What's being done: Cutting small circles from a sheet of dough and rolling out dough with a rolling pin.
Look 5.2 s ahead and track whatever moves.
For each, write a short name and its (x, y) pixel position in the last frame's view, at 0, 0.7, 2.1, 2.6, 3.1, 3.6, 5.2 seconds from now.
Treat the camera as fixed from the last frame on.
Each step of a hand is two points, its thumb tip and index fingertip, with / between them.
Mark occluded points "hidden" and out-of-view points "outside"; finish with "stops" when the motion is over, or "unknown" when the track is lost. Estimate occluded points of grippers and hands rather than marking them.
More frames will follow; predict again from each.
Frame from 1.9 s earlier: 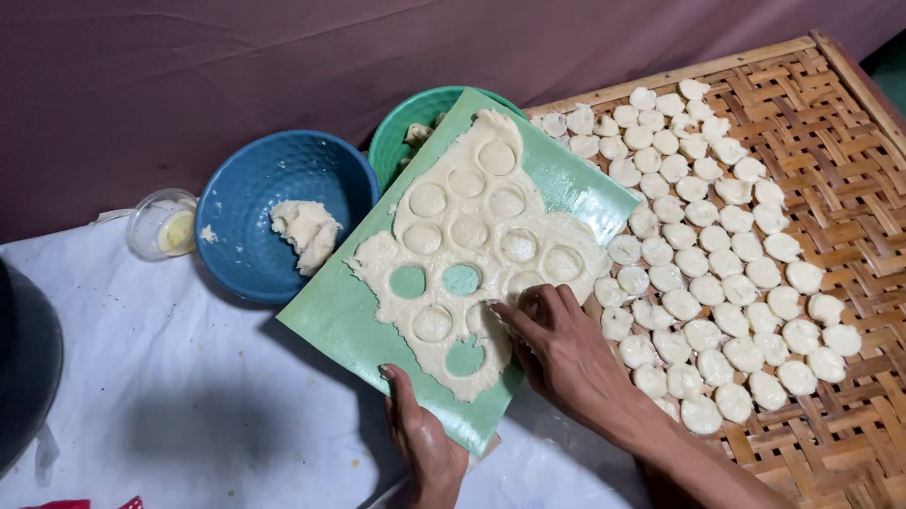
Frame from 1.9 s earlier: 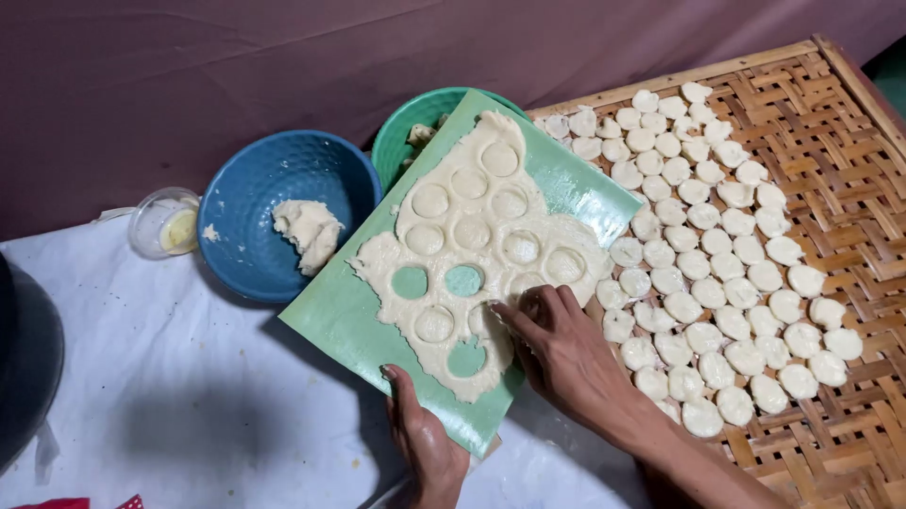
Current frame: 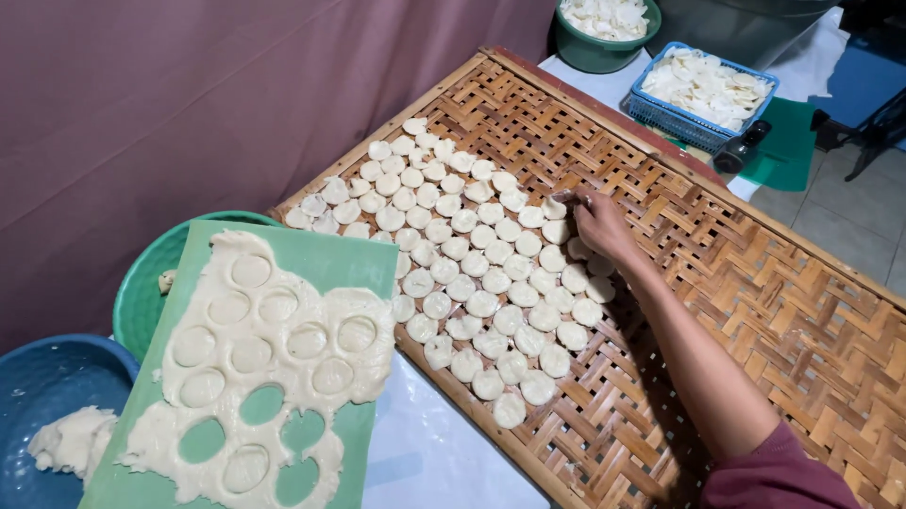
small dough circle: hidden (355, 337) (360, 336) (568, 222) (563, 233) stops
small dough circle: hidden (232, 364) hidden hidden hidden (236, 366) (323, 306)
right hand: (578, 213)/(560, 205) (391, 336)/(370, 308) (387, 343)/(379, 323) (596, 235)/(575, 218) (597, 232)/(599, 220) (320, 356)/(305, 321) (344, 319)/(339, 293)

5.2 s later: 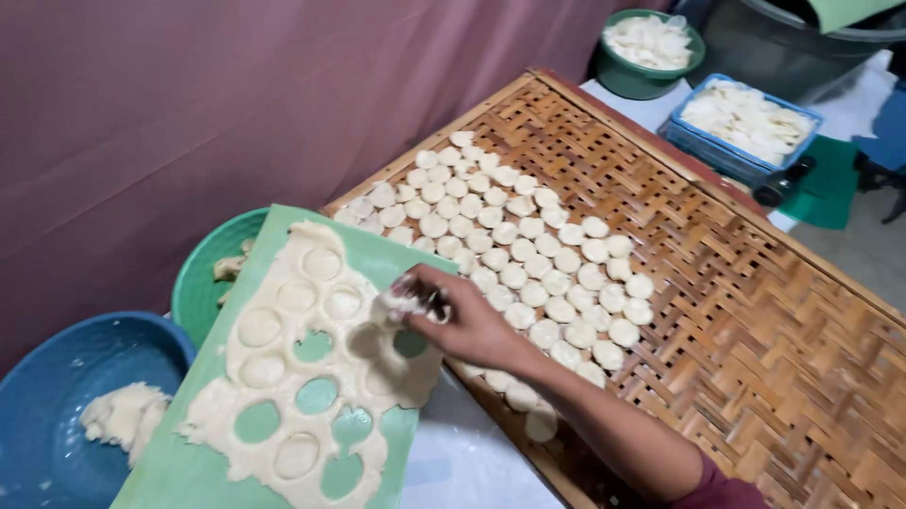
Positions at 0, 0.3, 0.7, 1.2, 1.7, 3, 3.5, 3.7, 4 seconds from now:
small dough circle: (402, 303) (567, 218) (581, 215) (575, 222) stops
small dough circle: hidden hidden hidden (327, 264) (338, 268) (545, 193) (579, 191) (569, 200) (569, 200)
small dough circle: hidden hidden hidden (303, 295) (316, 299) hidden hidden hidden (326, 299)
small dough circle: hidden hidden hidden (266, 324) (279, 326) hidden hidden hidden (289, 326)
small dough circle: hidden hidden hidden (348, 304) (358, 309) hidden hidden hidden (369, 309)
small dough circle: hidden hidden hidden (270, 365) (282, 369) hidden hidden hidden (291, 368)
small dough circle: hidden hidden hidden (371, 342) (383, 347) hidden hidden hidden (389, 349)
right hand: (405, 318)/(401, 293) (580, 227)/(575, 215) (603, 223)/(587, 214) (498, 255)/(486, 236) (354, 284)/(339, 256) (553, 208)/(550, 193) (602, 199)/(586, 189) (611, 193)/(601, 186) (448, 272)/(436, 254)

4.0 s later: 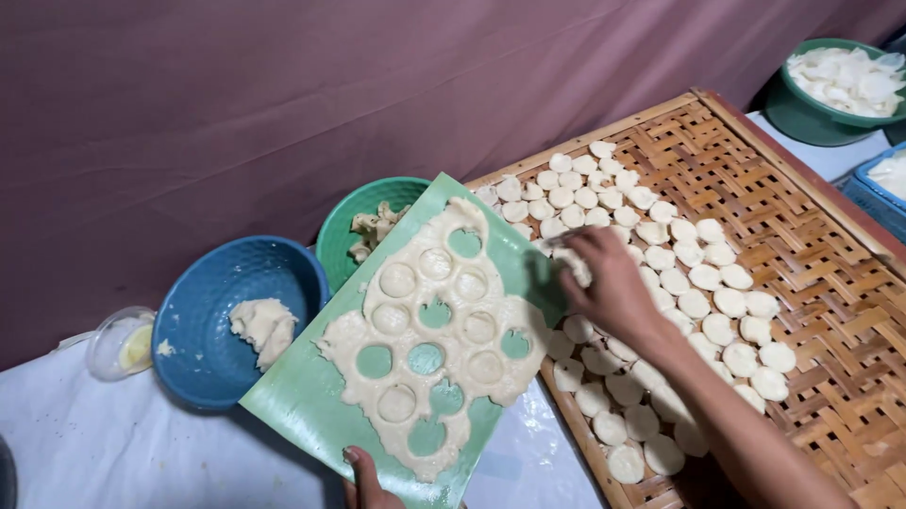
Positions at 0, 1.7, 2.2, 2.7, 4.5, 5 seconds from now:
small dough circle: (435, 264) (611, 193) (702, 202) hidden hidden hidden
small dough circle: (398, 280) hidden hidden (409, 275) (648, 177) (684, 186)
right hand: (567, 268)/(559, 248) (627, 211)/(615, 189) (714, 214)/(698, 206) (640, 238)/(639, 215) (665, 194)/(655, 172) (702, 198)/(691, 187)

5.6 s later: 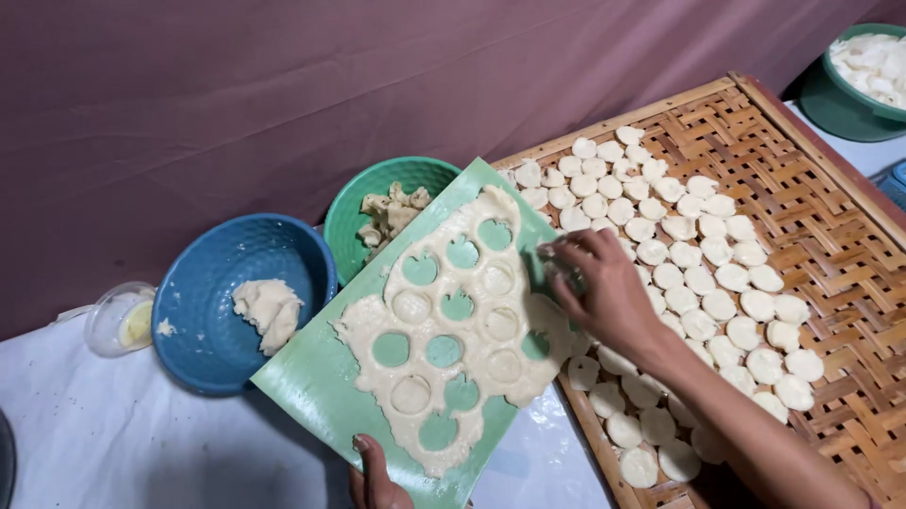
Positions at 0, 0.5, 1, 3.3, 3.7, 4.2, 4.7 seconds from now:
light green plastic sheet: (432, 335) (432, 336) (434, 333) (442, 344) (444, 340) stops
small dough circle: (495, 279) (490, 277) (493, 280) (656, 167) stops
left hand: (357, 444)/(366, 418) (359, 444)/(361, 414) (358, 442)/(363, 416) (366, 456)/(366, 439) (359, 448)/(368, 428) stops
right hand: (556, 273)/(552, 244) (509, 294)/(496, 258) (506, 301)/(498, 272) (672, 192)/(659, 166) (439, 321)/(407, 295) (417, 308)/(419, 291) (440, 329)/(428, 308)

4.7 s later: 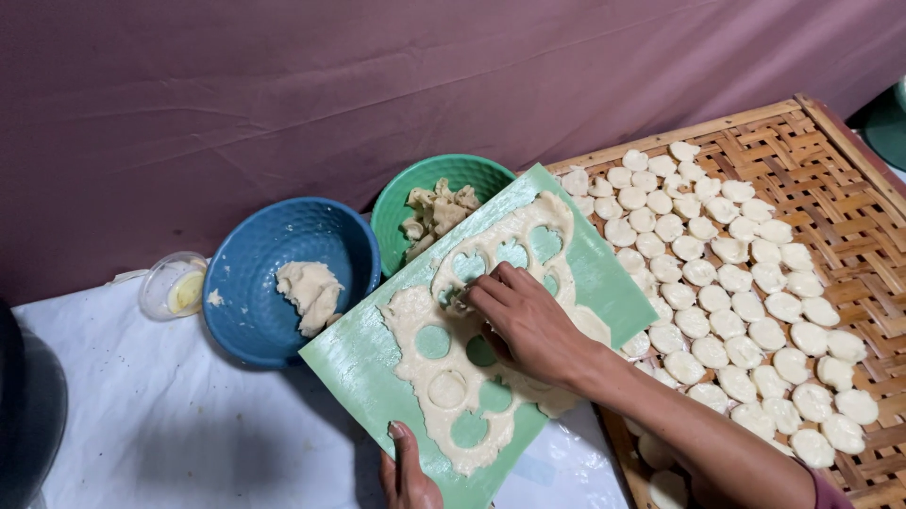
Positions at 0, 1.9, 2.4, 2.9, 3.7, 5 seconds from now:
light green plastic sheet: (481, 336) hidden hidden (463, 335) (470, 331) hidden
small dough circle: (460, 298) (712, 155) (711, 163) (721, 156) stops
small dough circle: hidden hidden hidden (538, 330) (547, 322) (732, 158)
right hand: (482, 327)/(473, 305) (709, 165)/(719, 154) (739, 176)/(731, 165) (644, 273)/(634, 252) (552, 339)/(545, 314) (745, 169)/(732, 157)

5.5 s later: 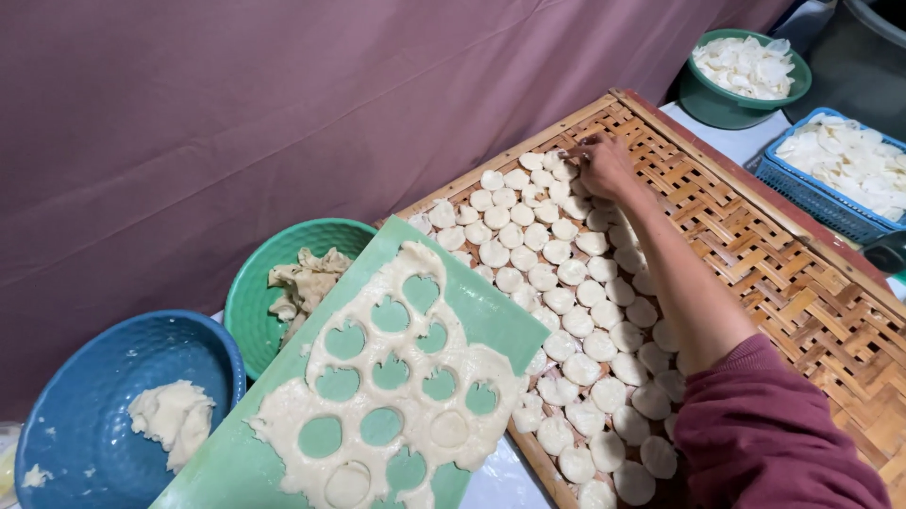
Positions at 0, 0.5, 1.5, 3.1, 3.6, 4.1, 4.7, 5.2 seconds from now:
small dough circle: hidden (464, 416) (439, 438) (600, 191) (570, 135) (532, 144) stops
right hand: (578, 164)/(568, 160) (527, 290)/(514, 269) (466, 447)/(452, 423) (609, 199)/(598, 188) (578, 141)/(569, 134) (597, 139)/(610, 137) (392, 486)/(353, 454) (387, 467)/(363, 451)

